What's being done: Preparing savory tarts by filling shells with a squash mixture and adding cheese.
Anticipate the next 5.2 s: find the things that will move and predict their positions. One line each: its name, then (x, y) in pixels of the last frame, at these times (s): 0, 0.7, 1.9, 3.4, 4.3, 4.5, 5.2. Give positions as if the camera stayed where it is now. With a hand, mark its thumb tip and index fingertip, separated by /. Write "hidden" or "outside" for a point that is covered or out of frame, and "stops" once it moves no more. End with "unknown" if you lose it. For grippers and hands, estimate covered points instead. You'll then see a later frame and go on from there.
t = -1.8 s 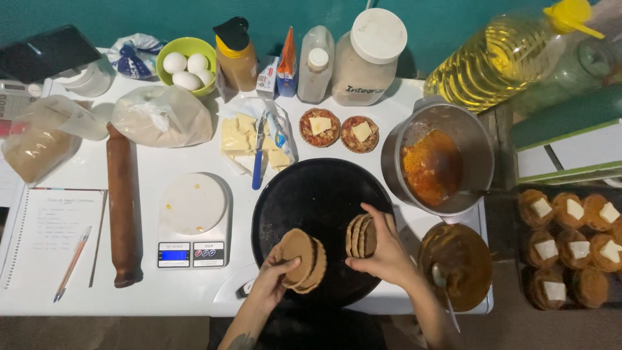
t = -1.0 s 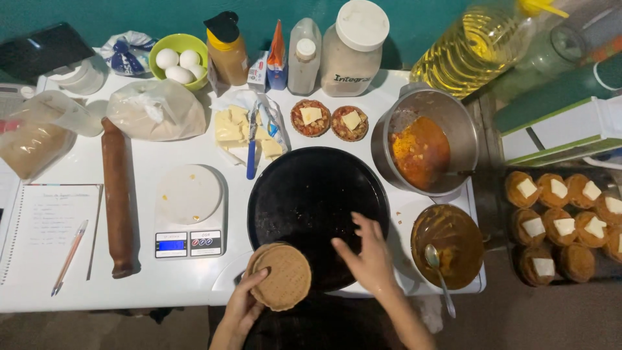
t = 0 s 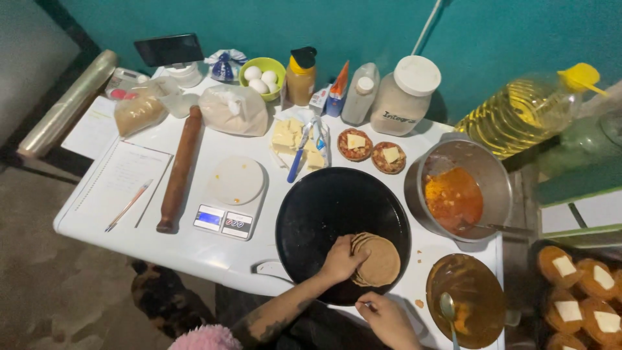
stack of brown tart shells: (374, 261) (370, 282) stops
left hand: (368, 251)/(357, 237) (253, 260)/(259, 251) (273, 285)/(276, 279) outside/(521, 340) outside outside outside
right hand: (357, 304)/(361, 304) (312, 284)/(317, 282) (388, 344)/(387, 330) outside outside outside outside

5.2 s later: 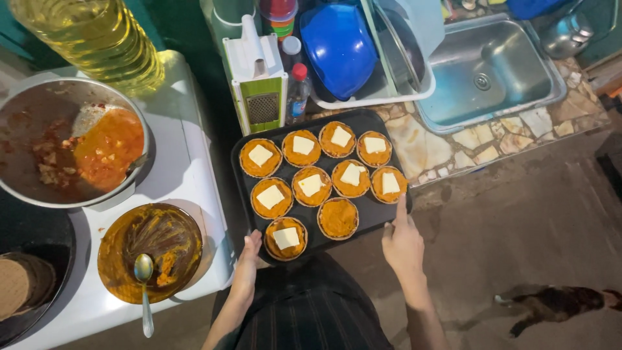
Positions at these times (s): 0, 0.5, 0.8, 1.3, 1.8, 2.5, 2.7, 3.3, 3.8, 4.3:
left hand: (246, 236)/(256, 233) (248, 235)/(259, 233) (244, 235)/(256, 231) (249, 233)/(258, 229) (249, 234)/(260, 229) (252, 250)/(258, 241) (253, 250)/(260, 239) (254, 248)/(264, 237) (251, 252)/(262, 240) (241, 269)/(254, 252)
right hand: (387, 227)/(405, 194) (392, 198)/(413, 162) (379, 202)/(394, 169) (354, 208)/(360, 200) (357, 203)/(355, 203) (362, 205)/(351, 182) (369, 228)/(346, 199) (393, 252)/(358, 229) (433, 197)/(408, 191) (454, 180)/(435, 178)

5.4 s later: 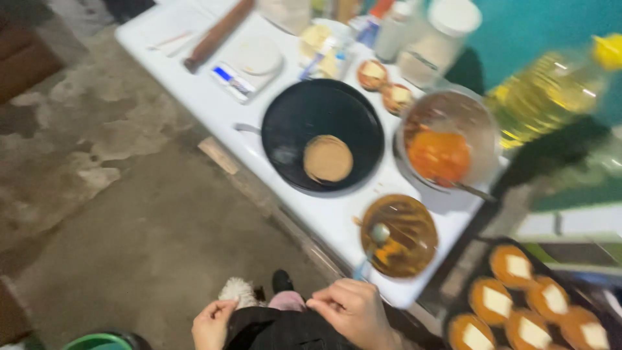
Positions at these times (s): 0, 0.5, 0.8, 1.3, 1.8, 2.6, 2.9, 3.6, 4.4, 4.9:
ballpoint pen: (171, 42) (171, 42) (171, 42) (171, 42) (193, 45) (168, 51) (179, 97) (181, 59) stops
spiral recipe notebook: (175, 29) (175, 29) (175, 29) (175, 29) (175, 29) (193, 44) (201, 41) stops
left hand: (234, 303)/(233, 305) (168, 205)/(156, 181) (155, 150)/(153, 153) (141, 47)/(147, 43) (177, 60)/(174, 60) (159, 70)/(168, 67) (167, 75)/(172, 73) (166, 70)/(174, 70) stops
right hand: (317, 301)/(322, 296) (233, 193)/(235, 185) (221, 153)/(234, 158) (194, 119)/(199, 127) (169, 90)/(175, 100) (175, 57)/(175, 53) (185, 100)/(187, 97) (180, 64)/(179, 60) (184, 63)/(180, 62) (185, 62)/(183, 60)

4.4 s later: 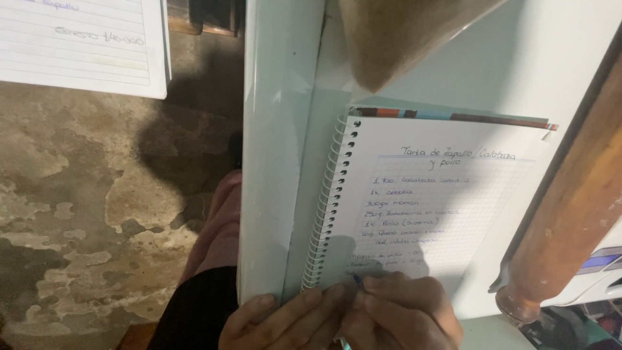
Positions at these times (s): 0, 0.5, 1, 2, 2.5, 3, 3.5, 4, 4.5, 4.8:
ballpoint pen: (362, 285) (369, 281) (378, 278) (403, 280) (423, 272) outside outside outside outside outside
left hand: (335, 324)/(338, 308) (333, 323)/(338, 306) (333, 323)/(342, 306) (350, 344)/(345, 303) (347, 329)/(337, 290) (343, 327)/(337, 286) outside/(341, 320) outside/(337, 327) outside/(340, 327) outside/(333, 322)
right hand: (361, 283)/(374, 307) (369, 283)/(384, 301) (376, 283)/(389, 299) (382, 277)/(393, 297) (391, 277)/(403, 298) (465, 295)/(464, 280) (486, 316)/(472, 314) (398, 310)/(417, 316) (411, 300)/(428, 320) (416, 295)/(431, 314)

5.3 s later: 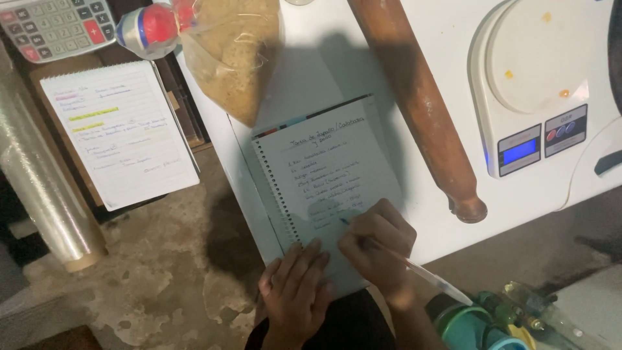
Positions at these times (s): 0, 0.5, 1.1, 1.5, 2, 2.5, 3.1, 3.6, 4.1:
ballpoint pen: (407, 262) (414, 257) (421, 255) (422, 257) (422, 256) (419, 261) (421, 262) (427, 258) (458, 256)
right hand: (347, 225)/(355, 230) (352, 219)/(361, 228) (358, 221)/(368, 230) (362, 220)/(371, 229) (360, 218)/(373, 229) (362, 215)/(372, 227) (367, 214)/(376, 227) (370, 212)/(379, 224) (389, 214)/(395, 226)

